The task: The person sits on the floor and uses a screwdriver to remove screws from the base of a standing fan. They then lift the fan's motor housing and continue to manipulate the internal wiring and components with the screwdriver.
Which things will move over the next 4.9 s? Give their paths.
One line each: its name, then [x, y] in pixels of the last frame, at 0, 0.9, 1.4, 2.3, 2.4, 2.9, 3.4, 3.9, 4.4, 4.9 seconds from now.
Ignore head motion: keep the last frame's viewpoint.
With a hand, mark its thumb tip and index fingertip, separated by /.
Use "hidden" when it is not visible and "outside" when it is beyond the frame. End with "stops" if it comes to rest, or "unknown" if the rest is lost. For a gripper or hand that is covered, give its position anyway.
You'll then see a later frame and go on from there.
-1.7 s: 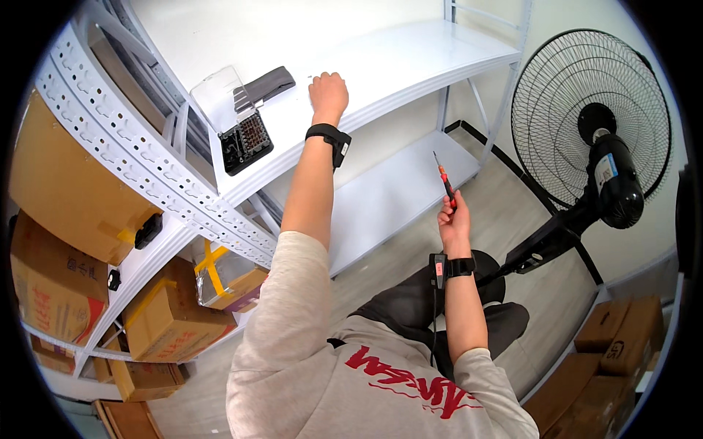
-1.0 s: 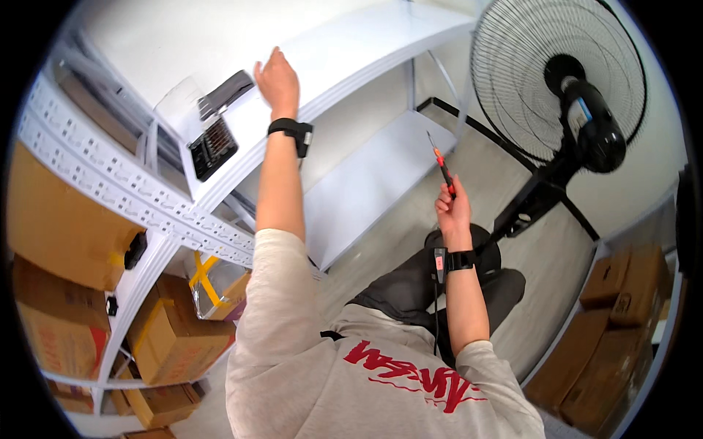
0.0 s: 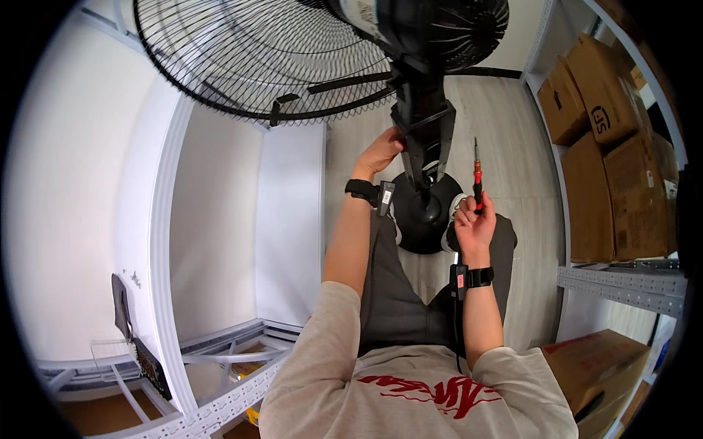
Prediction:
red and black screwdriver: [478, 179] [471, 189] [468, 185] [467, 201] [458, 205] [424, 213] [434, 209] [439, 211] [424, 225] [408, 227]
black fan control panel cover: [402, 137] [391, 142] [398, 141] [351, 173] [345, 184] [363, 201] [378, 210] [382, 206] [383, 208] [388, 201]
left hand: [395, 143]/[411, 126] [382, 143]/[405, 129] [381, 141]/[415, 120] [336, 189]/[354, 157] [322, 195]/[348, 163] [322, 189]/[353, 174] [337, 186]/[366, 178] [352, 189]/[378, 182] [354, 191]/[381, 183] [365, 196]/[378, 189]
right hand: [486, 194]/[477, 202] [481, 202]/[472, 207] [480, 201]/[470, 202] [476, 216]/[467, 217] [468, 220]/[460, 216] [440, 203]/[433, 204] [462, 195]/[446, 196] [465, 208]/[451, 204] [432, 227]/[433, 220] [418, 232]/[420, 224]

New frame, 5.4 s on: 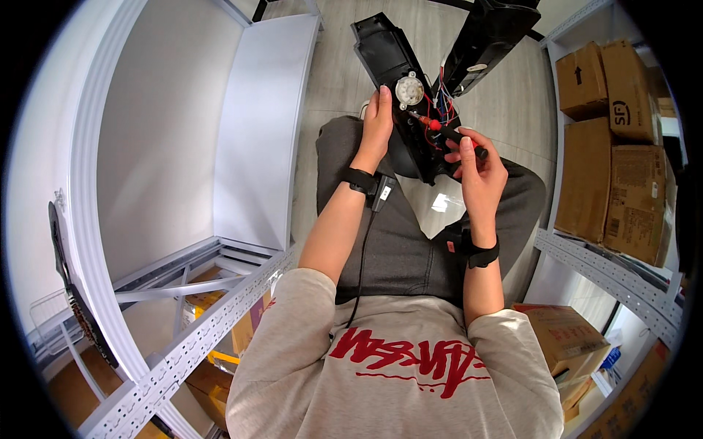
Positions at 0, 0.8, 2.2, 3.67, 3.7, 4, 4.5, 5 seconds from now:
red and black screwdriver: [447, 132] [442, 129] [442, 119] [425, 110] [423, 109] [421, 107] [424, 109] [431, 110]
left hand: [382, 88]/[398, 93] [382, 87]/[397, 91] [376, 82]/[385, 81] [382, 88]/[391, 96] stops
right hand: [464, 139]/[461, 131] [457, 137]/[457, 127] [454, 117]/[466, 123] [437, 112]/[442, 106] [437, 111]/[439, 103] [436, 108]/[437, 91] [436, 112]/[439, 94] [449, 110]/[452, 90]

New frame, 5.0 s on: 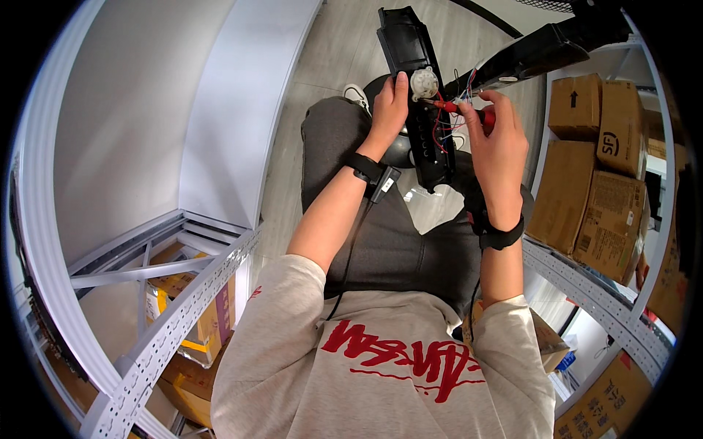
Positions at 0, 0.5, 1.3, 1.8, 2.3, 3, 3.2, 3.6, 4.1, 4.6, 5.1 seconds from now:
red and black screwdriver: [457, 109] [458, 108] [457, 109] [466, 107] [468, 99] [469, 103] [478, 127] [471, 163] [462, 161] [452, 169] [450, 166]
left hand: [402, 75]/[405, 85] [402, 74]/[401, 69] [404, 75]/[397, 67] [408, 77]/[397, 51] [417, 84]/[419, 65] [412, 81]/[410, 75] [407, 77]/[403, 73] [403, 77]/[400, 73] [402, 76]/[399, 73] [402, 77]/[399, 73] [400, 66]/[401, 64]
right hand: [475, 113]/[484, 95] [468, 109]/[481, 90] [471, 115]/[475, 93] [483, 118]/[485, 97] [483, 113]/[489, 93] [485, 113]/[500, 98] [500, 119]/[503, 114] [495, 132]/[479, 143] [489, 131]/[469, 133] [466, 131]/[449, 134] [455, 132]/[446, 136]

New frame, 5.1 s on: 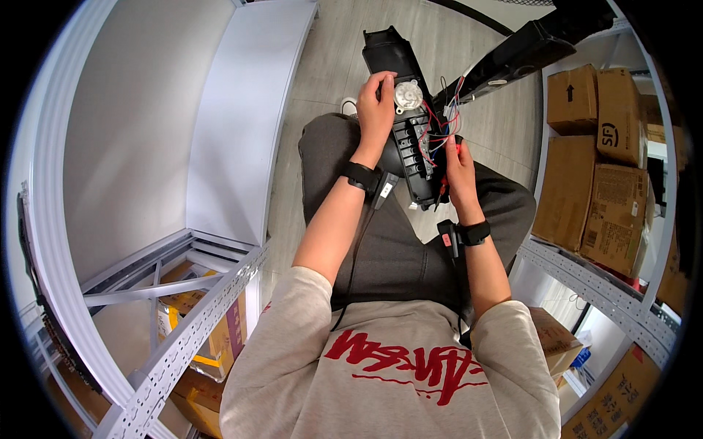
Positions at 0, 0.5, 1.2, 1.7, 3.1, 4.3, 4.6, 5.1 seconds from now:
red and black screwdriver: [447, 173] [448, 177] [486, 161] [441, 87] [441, 81] stops
left hand: [389, 78]/[391, 76] [383, 80]/[359, 63] [403, 98]/[393, 88] [401, 94]/[385, 84] [408, 97]/[392, 88] stops
right hand: [450, 139]/[441, 143] [452, 140]/[442, 147] [517, 138]/[494, 147] [452, 87]/[460, 78] [453, 65]/[483, 89] [451, 71]/[468, 71] [453, 72]/[466, 73] [449, 70]/[467, 66]

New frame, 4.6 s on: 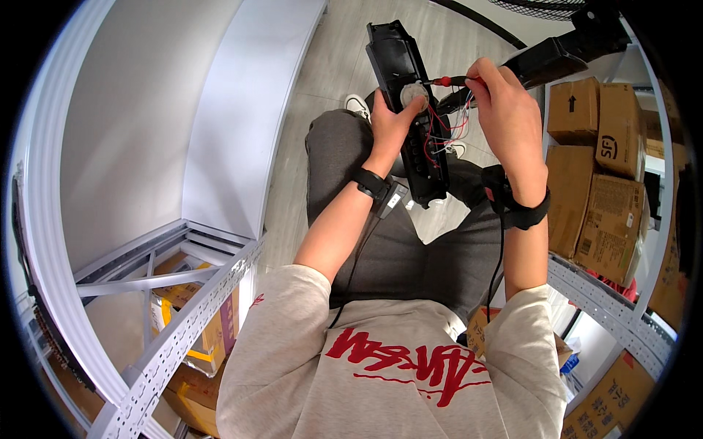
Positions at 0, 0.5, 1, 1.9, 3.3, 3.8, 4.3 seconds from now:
red and black screwdriver: [454, 81] [455, 82] [454, 81] [453, 85] [461, 83] [461, 91] [479, 92]
left hand: [420, 98]/[403, 89] [422, 98]/[405, 88] [420, 99]/[404, 86] [421, 98]/[405, 87] [422, 101]/[376, 71] [415, 93]/[410, 72] [414, 92]/[416, 87]
right hand: [470, 78]/[482, 80] [467, 76]/[484, 73] [464, 81]/[477, 73] [466, 80]/[470, 65] [479, 89]/[479, 69] [478, 98]/[480, 79] [490, 94]/[508, 73]

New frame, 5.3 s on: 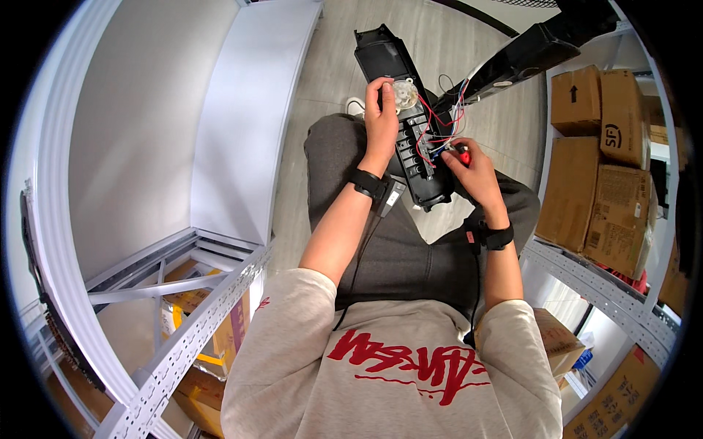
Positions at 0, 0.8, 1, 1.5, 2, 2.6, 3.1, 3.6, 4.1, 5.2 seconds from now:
red and black screwdriver: [459, 156] [455, 159] [456, 157] [463, 147] [489, 137] [454, 122] [454, 124] [450, 117] [452, 111] [449, 110]
black fan control panel cover: [405, 116] [399, 121] [402, 116] [408, 107] stops
left hand: [387, 85]/[392, 80] [370, 83]/[363, 66] [360, 81]/[353, 69] [418, 112]/[406, 92] stops
right hand: [445, 154]/[453, 144] [444, 160]/[444, 144] [444, 158]/[446, 144] [452, 141]/[456, 140] [498, 129]/[500, 131] [454, 121]/[459, 115] [457, 126]/[460, 117] [456, 109]/[476, 118] [464, 102]/[483, 110] [464, 115]/[481, 119]

